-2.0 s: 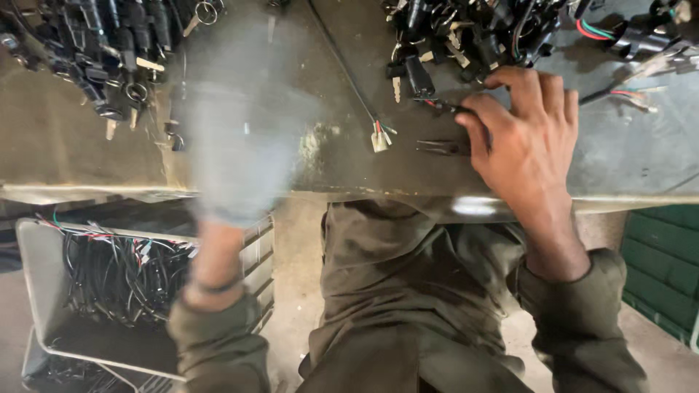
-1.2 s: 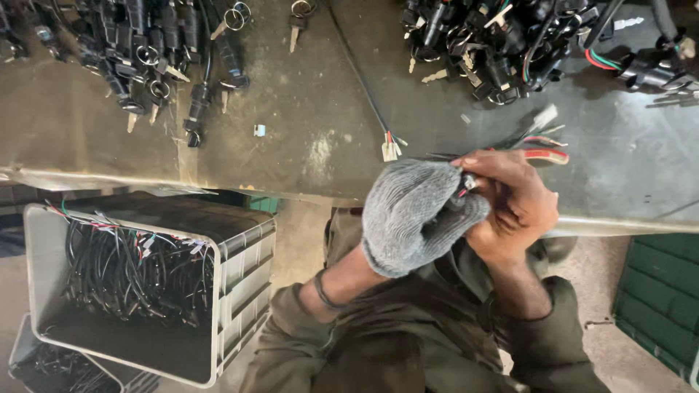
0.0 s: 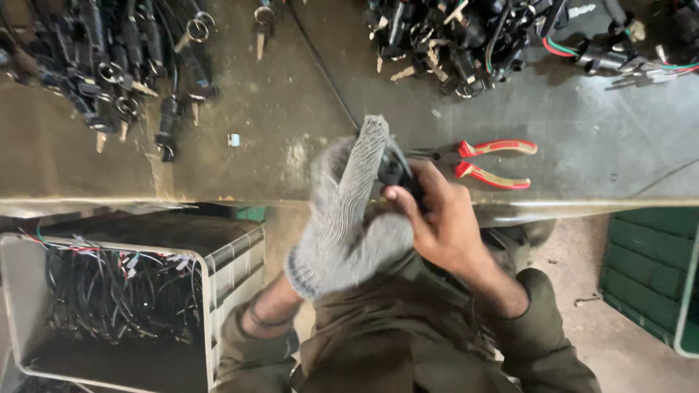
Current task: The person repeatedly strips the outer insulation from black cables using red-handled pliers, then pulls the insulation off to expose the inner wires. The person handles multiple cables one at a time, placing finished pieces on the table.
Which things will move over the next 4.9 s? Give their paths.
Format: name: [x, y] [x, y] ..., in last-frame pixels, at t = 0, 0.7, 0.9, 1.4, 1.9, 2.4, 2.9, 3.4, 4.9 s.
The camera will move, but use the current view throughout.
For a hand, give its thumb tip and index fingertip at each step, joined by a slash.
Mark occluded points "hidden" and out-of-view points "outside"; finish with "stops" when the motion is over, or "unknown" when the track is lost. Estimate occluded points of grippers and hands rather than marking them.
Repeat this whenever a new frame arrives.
black cable with ignition switch: hidden hidden hidden [536, 140] [455, 162] [378, 216] [448, 286] [444, 157] [367, 169]
left hand: [404, 228]/[371, 131] [347, 198]/[337, 145] [363, 199]/[350, 143] [464, 222]/[446, 150] [415, 200]/[401, 159] [306, 192]/[338, 188] [463, 311]/[473, 295] [411, 206]/[417, 205] [422, 199]/[418, 179]

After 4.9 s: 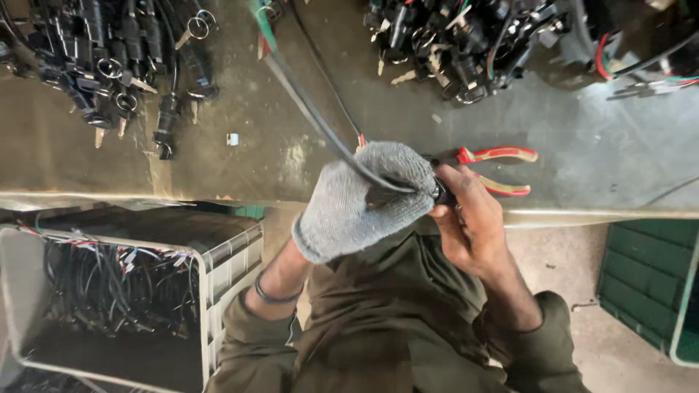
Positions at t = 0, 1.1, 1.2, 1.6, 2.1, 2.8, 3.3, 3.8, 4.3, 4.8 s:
red-handled needle-nose pliers: [476, 162] [476, 162] [476, 162] [476, 162] [474, 169] [456, 186] [452, 189] [462, 199] [452, 199] [452, 151]
black cable with ignition switch: [366, 172] [391, 148] [388, 157] [422, 147] [455, 142] [478, 152] [455, 138] [475, 149] [479, 147] [308, 164]
left hand: [420, 205]/[417, 185] [429, 219]/[438, 177] [428, 234]/[440, 200] [431, 203]/[439, 185] [403, 202]/[413, 179] [423, 218]/[433, 160] [433, 214]/[405, 143] [427, 212]/[424, 165] [429, 242]/[421, 173] [328, 189]/[293, 143]
right hand: [432, 202]/[438, 172] [434, 200]/[423, 196] [437, 215]/[420, 198] [439, 202]/[443, 167] [448, 182]/[487, 149] [441, 182]/[458, 169] [443, 190]/[457, 169] [453, 199]/[472, 187] [429, 192]/[444, 173] [431, 178]/[470, 135]

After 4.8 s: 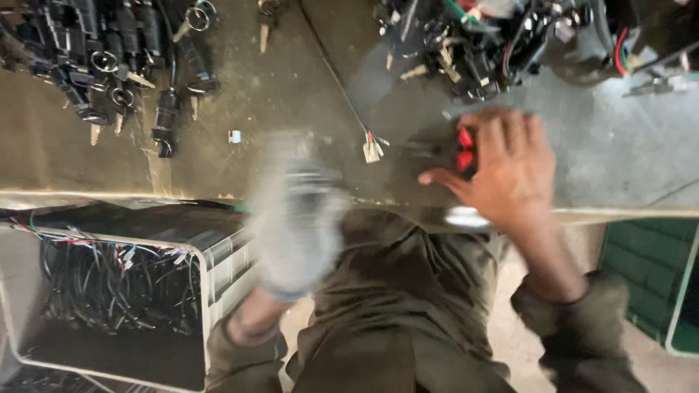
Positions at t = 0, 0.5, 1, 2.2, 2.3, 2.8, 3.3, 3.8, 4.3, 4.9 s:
red-handled needle-nose pliers: [464, 150] [487, 129] stops
black cable with ignition switch: [317, 164] [163, 52] hidden hidden hidden hidden hidden hidden hidden hidden
black cable with ignition switch: hidden hidden [464, 138] [339, 159] [455, 193] [495, 222] [419, 177] [349, 177] [449, 121] [428, 207]
left hand: [336, 189]/[301, 142] [342, 134]/[313, 79] [410, 183]/[422, 170] [392, 189]/[411, 206] [442, 237]/[451, 243] [462, 234]/[458, 205] [430, 184]/[412, 149] [441, 200]/[430, 170] [453, 194]/[446, 152] [444, 255]/[457, 228]
right hand: [438, 175]/[478, 131] outside [469, 145]/[484, 130] [439, 207]/[452, 186] [531, 239]/[469, 191] outside [439, 193]/[436, 158] [454, 187]/[452, 159] [459, 187]/[441, 161] [447, 239]/[424, 207]

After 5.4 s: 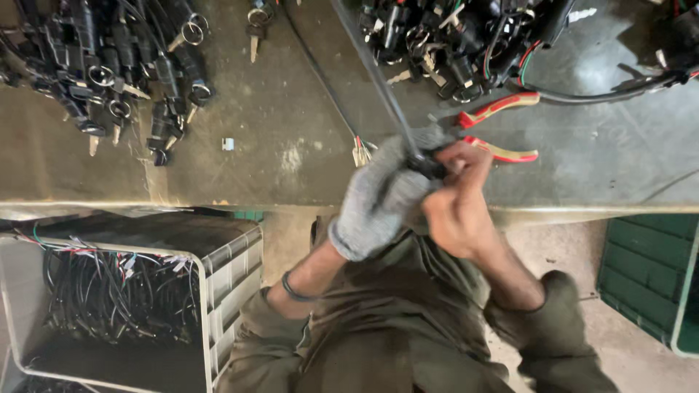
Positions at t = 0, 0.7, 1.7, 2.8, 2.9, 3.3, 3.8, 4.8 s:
red-handled needle-nose pliers: [472, 128] [461, 181] [447, 196] [482, 185] [510, 192] [489, 184] [496, 184] [499, 169]
black cable with ignition switch: [402, 126] [478, 155] [470, 156] [492, 167] [482, 153] [489, 159] [489, 157] [482, 141]
left hand: [409, 174]/[420, 141] [414, 200]/[431, 156] [435, 223]/[415, 162] [440, 235]/[442, 166] [440, 233]/[435, 161] [433, 240]/[440, 163] [425, 232]/[441, 165] [432, 224]/[434, 152]
right hand: [421, 199]/[444, 150] [460, 184]/[462, 158] [447, 200]/[447, 177] [473, 175]/[490, 170] [488, 160]/[513, 163] [481, 147]/[522, 161] [483, 169]/[531, 167] [496, 146]/[534, 144]

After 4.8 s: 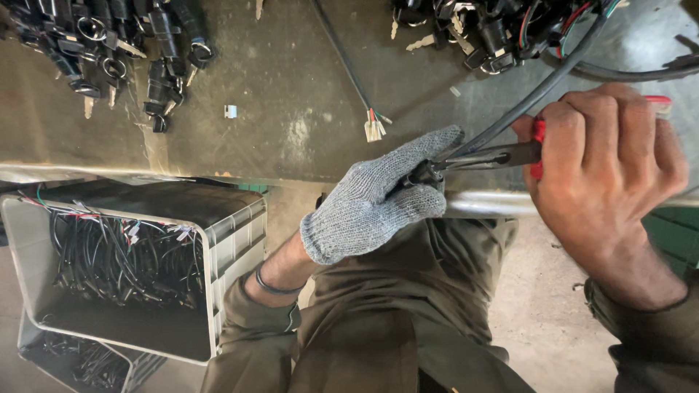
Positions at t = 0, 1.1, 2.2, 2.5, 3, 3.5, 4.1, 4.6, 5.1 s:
red-handled needle-nose pliers: [526, 153] [516, 152] [470, 185] [477, 190] [463, 192] [464, 196] [488, 203] [510, 118] [510, 118]
black cable with ignition switch: [508, 120] [484, 112] [504, 139] [509, 131] [506, 128] [513, 184] [529, 190] [77, 94] hidden
left hand: [446, 207]/[453, 129] [433, 207]/[430, 119] [453, 204]/[437, 142] [438, 197]/[447, 144] [433, 193]/[446, 133] [448, 232]/[465, 156] [455, 243]/[483, 178] [136, 72]/[68, 1] [442, 85]/outside
right hand: [522, 126]/[564, 125] [505, 140]/[516, 122] [454, 167]/[474, 163] [473, 190]/[489, 179] [441, 194]/[463, 179] [428, 179]/[461, 164] [438, 173]/[477, 169] [588, 71]/[611, 38] [600, 35]/[594, 10]

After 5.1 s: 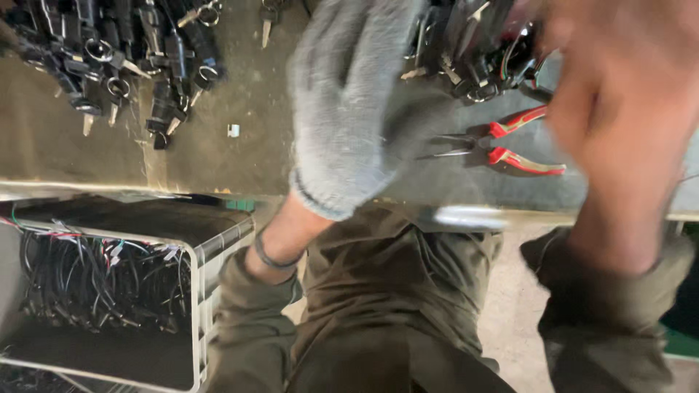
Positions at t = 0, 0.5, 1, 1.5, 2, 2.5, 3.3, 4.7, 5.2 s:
black cable with ignition switch: [513, 38] [470, 170] [465, 177] [456, 176] [460, 179] [476, 211] [364, 154] [364, 167] [349, 197]
left hand: [437, 110]/[415, 21] [443, 190]/[453, 142] [447, 206]/[453, 163] [436, 196]/[444, 151] [430, 212]/[431, 153] [441, 245]/[422, 225] [411, 192]/[408, 160] [413, 199]/[413, 171] [429, 220]/[429, 196]
right hand: [569, 71]/[564, 51] [480, 162]/[489, 156] [486, 167]/[490, 167] [458, 177]/[473, 167] [486, 171]/[504, 171] [462, 240]/[511, 172] [409, 207]/[421, 174] [442, 198]/[461, 168] [444, 193]/[452, 166]

